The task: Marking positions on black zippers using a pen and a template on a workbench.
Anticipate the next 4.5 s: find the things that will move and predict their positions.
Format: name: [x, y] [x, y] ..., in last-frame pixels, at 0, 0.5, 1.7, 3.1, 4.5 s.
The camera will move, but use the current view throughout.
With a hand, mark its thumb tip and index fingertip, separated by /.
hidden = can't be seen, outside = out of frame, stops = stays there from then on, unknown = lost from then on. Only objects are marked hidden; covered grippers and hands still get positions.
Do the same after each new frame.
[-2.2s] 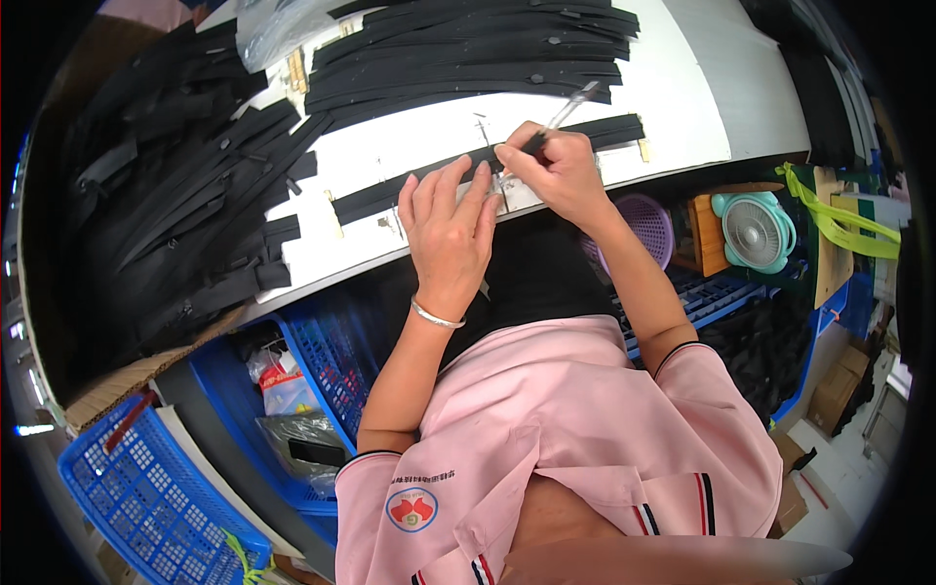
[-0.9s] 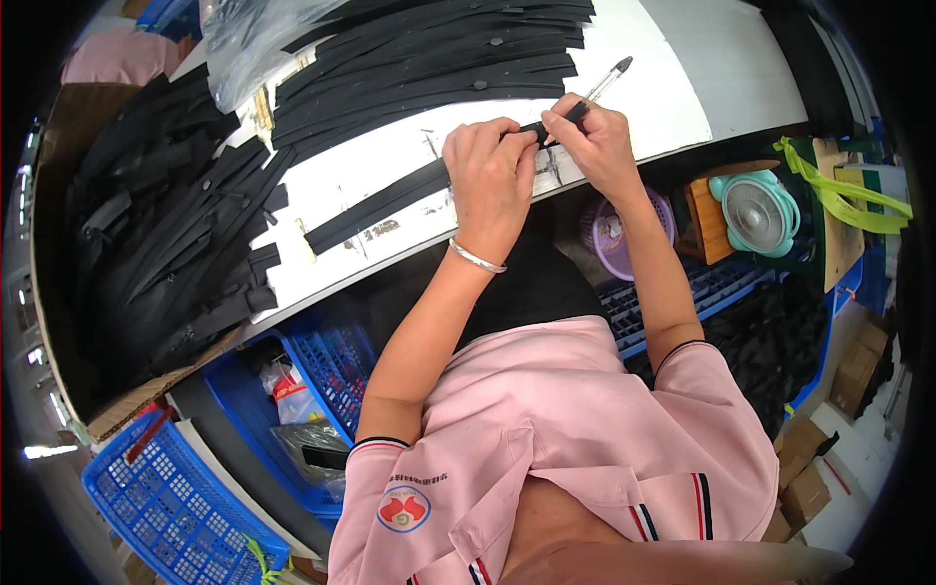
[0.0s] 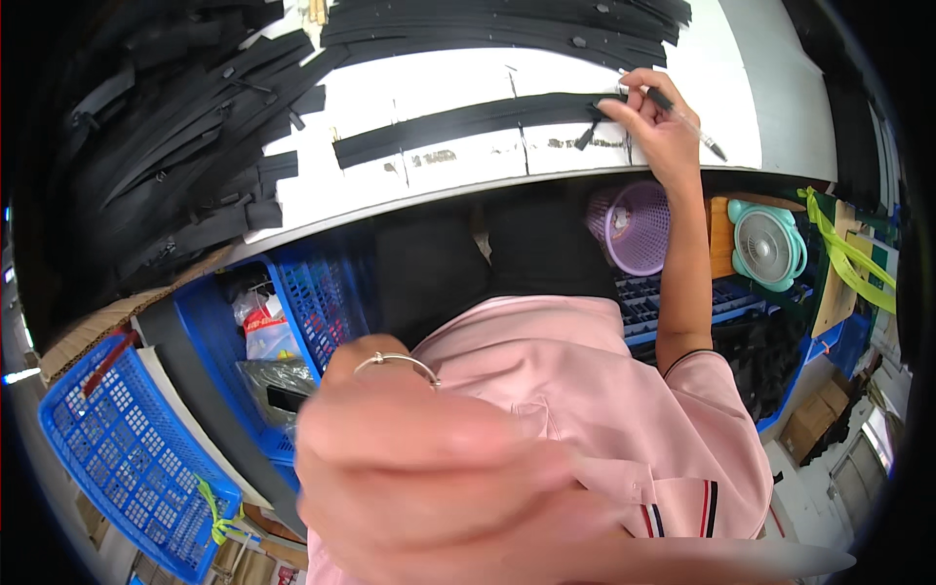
clear pen with black grip: [679, 116] [650, 83] [663, 169] [514, 97] [471, 112]
black zipper: [490, 114] [475, 62] [507, 27] stops
black zipper: hidden [206, 124] [466, 107] [507, 117] [511, 117]
left hand: [498, 507]/[516, 494] [306, 80]/[298, 68] [410, 114]/[402, 74] [451, 188]/[409, 140] [451, 189]/[396, 140]
right hand: [602, 103]/[618, 84] [589, 78]/[621, 48] [636, 152]/[640, 127] [441, 100]/[432, 94] [424, 137]/[432, 142]

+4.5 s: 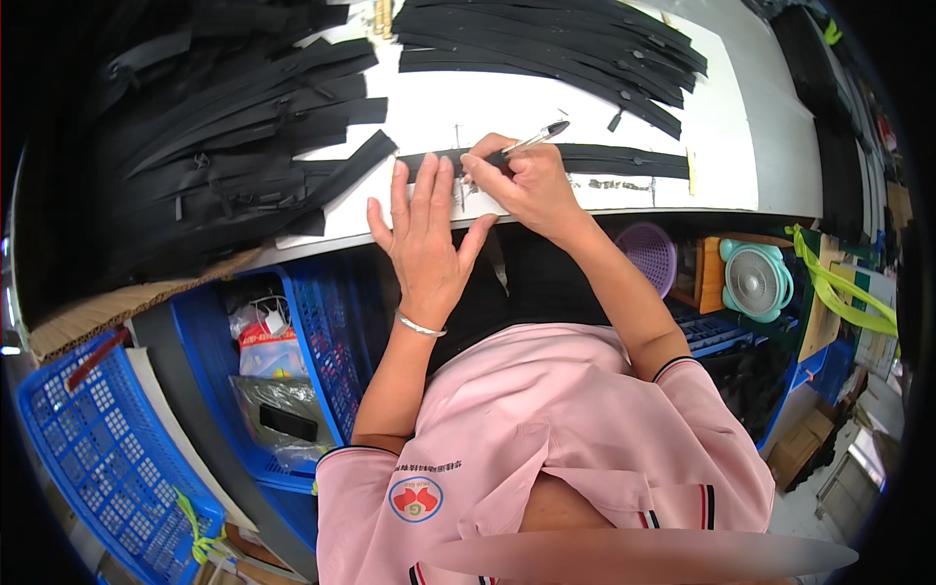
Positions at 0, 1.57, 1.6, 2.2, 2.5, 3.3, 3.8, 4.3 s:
clear pen with black grip: [518, 148] [609, 151] [605, 151] [700, 160] [688, 160] [703, 167] [659, 163] [663, 179]
black zipper: [553, 156] [556, 155] [556, 155] [568, 156] [560, 161] [561, 156] [541, 140] [553, 90]
black zipper: [281, 215] [281, 215] [281, 215] [281, 215] [281, 215] [281, 215] [266, 222] [533, 161]
left hand: [489, 218]/[445, 166] [545, 170]/[544, 162] [545, 170]/[544, 163] [585, 168]/[585, 157] [631, 170]/[633, 161] [605, 175]/[611, 156] [339, 174]/[341, 157] [575, 169]/[586, 147]
right hand: [473, 166]/[477, 171] [570, 149]/[570, 160] [569, 149]/[570, 160] [666, 141]/[656, 149] [657, 142]/[648, 152] [669, 150]/[659, 154] [615, 141]/[645, 121] [641, 146]/[653, 136]

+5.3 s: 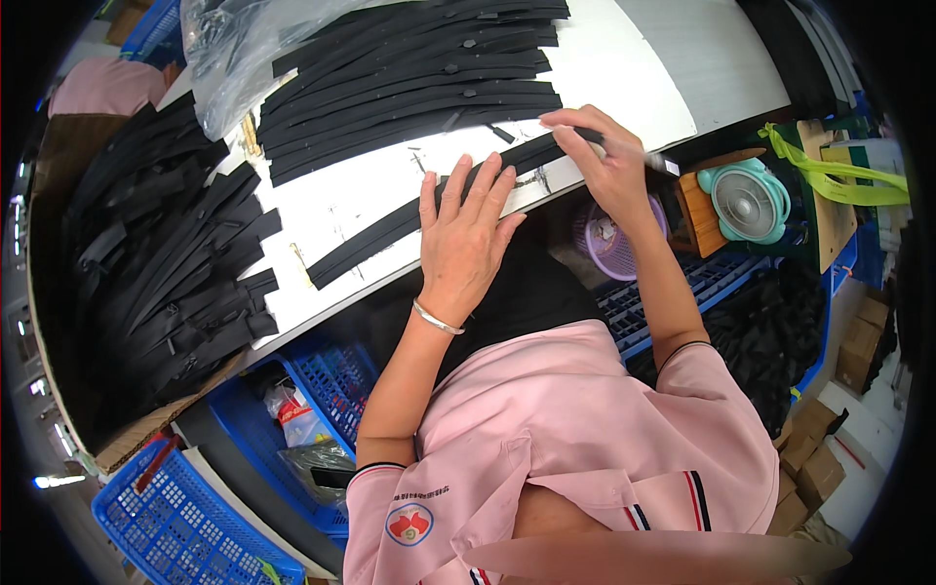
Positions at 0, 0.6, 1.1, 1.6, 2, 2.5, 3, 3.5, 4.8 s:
clear pen with black grip: [622, 151] [587, 131] [591, 131] [606, 123] [615, 111] [419, 168] [388, 182] [386, 191] [494, 151]
black zipper: [446, 195] [444, 188] [445, 189] [420, 203] [418, 202] [404, 209] [396, 212] [412, 206] [428, 198]
right hand: [554, 132]/[550, 121] [539, 133]/[545, 139] [546, 143]/[548, 148] [565, 131]/[562, 142] [579, 118]/[571, 129] [369, 195]/[374, 201] [350, 211]/[366, 212] [359, 218]/[369, 220] [444, 163]/[451, 171]

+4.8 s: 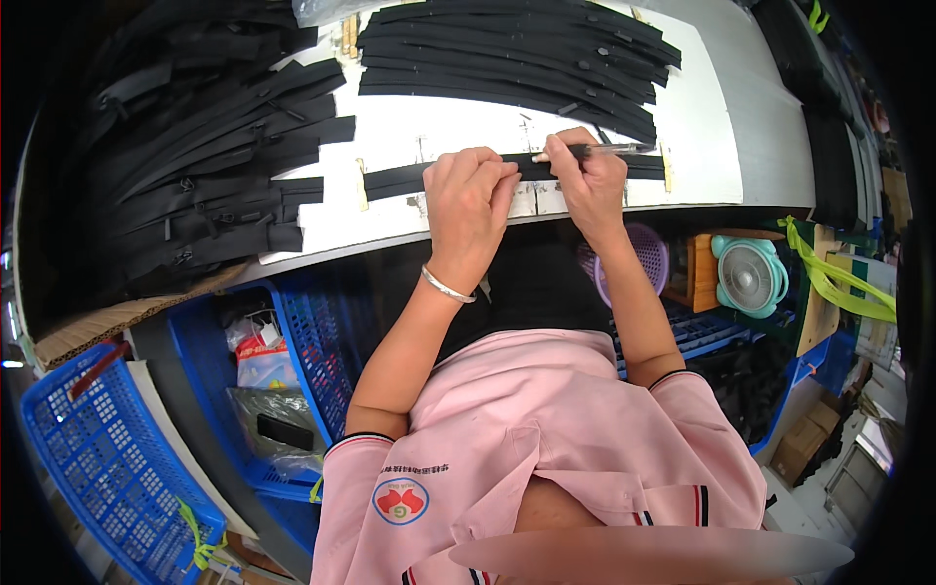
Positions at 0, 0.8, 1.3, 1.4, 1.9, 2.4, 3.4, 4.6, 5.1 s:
clear pen with black grip: [594, 151] [587, 187] [594, 155] [603, 163] [592, 209] [644, 216] [607, 205] [481, 157] [602, 148]
black zipper: [522, 167] [519, 115] [517, 70] [520, 79] stops
black zipper: hidden hidden [221, 164] [224, 164] [386, 153] [509, 158] [513, 163] stops
left hand: [511, 180]/[509, 172] [322, 177]/[339, 145] [295, 164]/[293, 143] [292, 161]/[290, 156] [496, 150]/[501, 138] [497, 193]/[517, 159] [453, 226]/[409, 180] stops
right hand: [545, 142]/[545, 152] [579, 168]/[563, 138] [578, 134]/[569, 100] [582, 140]/[578, 107] [562, 174]/[564, 146] [623, 197]/[630, 171] [558, 175]/[551, 153] [436, 172]/[443, 174] [556, 136]/[551, 146]

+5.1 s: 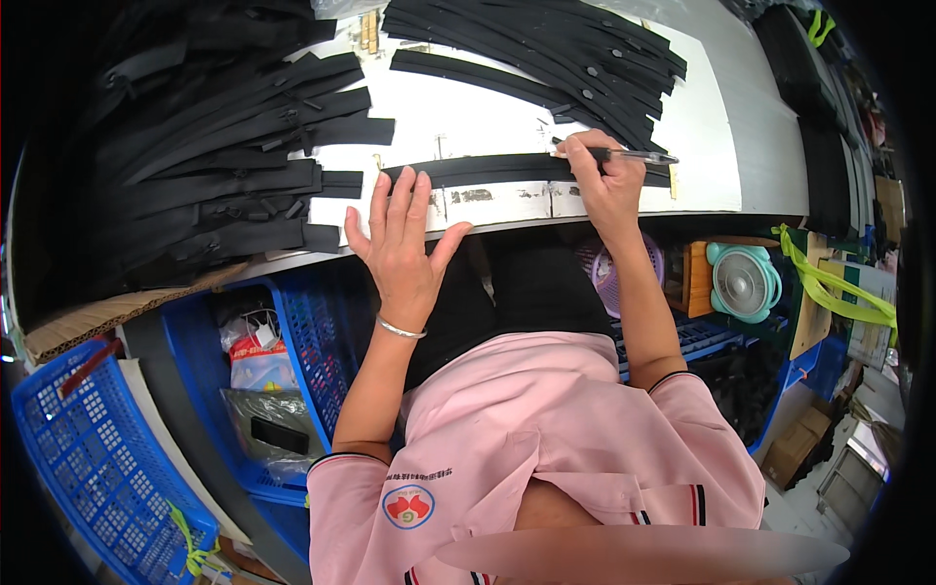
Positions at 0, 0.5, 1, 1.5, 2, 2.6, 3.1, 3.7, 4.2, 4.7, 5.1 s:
clear pen with black grip: [614, 155] [593, 153] [606, 160] [585, 163] [668, 153] [673, 162] [662, 164] [661, 162] [697, 181] [688, 173] [682, 170]
black zipper: [532, 167] [536, 165] [536, 165] [536, 164] [541, 165] [547, 162] [542, 164] [531, 167] [526, 126] [522, 103] [522, 103]
left hand: [466, 225]/[424, 182] [471, 222]/[430, 176] [531, 176]/[532, 169] [530, 176]/[529, 168] [523, 178]/[523, 169] [580, 178]/[583, 169] [604, 174]/[607, 166] [602, 173]/[605, 163] [579, 162]/[583, 125] [385, 159]/[405, 125] [334, 127]/[336, 113]
right hand: [571, 142]/[565, 151] [554, 143]/[557, 150] [560, 145]/[562, 153] [555, 164]/[561, 172] [642, 119]/[646, 103] [639, 147]/[628, 156] [631, 150]/[629, 160] [627, 157]/[625, 167] [664, 160]/[648, 169] [655, 153]/[642, 159] [649, 151]/[639, 157]

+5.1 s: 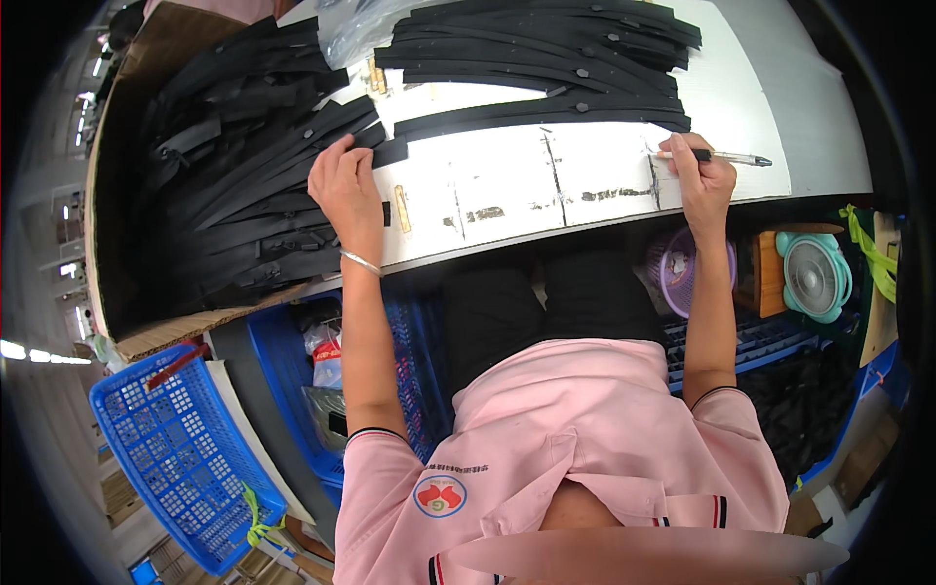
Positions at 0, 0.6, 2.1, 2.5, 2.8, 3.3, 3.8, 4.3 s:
clear pen with black grip: [712, 155] [712, 157] [705, 223] [563, 169] [519, 168] [519, 168] [509, 175] [620, 150]
black zipper: [271, 171] [293, 182] [506, 189] [504, 191] [490, 194] [486, 196] [505, 189] [514, 184]
left hand: [368, 161]/[367, 149] [345, 153]/[346, 146] [488, 231]/[465, 191] [493, 230]/[465, 190] [495, 228]/[449, 189] [495, 228]/[449, 188] [491, 230]/[449, 190] [483, 230]/[442, 188]
right hand: [672, 139]/[665, 147] [671, 140]/[663, 143] [699, 177]/[697, 157] [497, 172]/[493, 165] [472, 180]/[475, 177] [474, 182]/[484, 185] [475, 196]/[478, 200] [575, 149]/[575, 160]

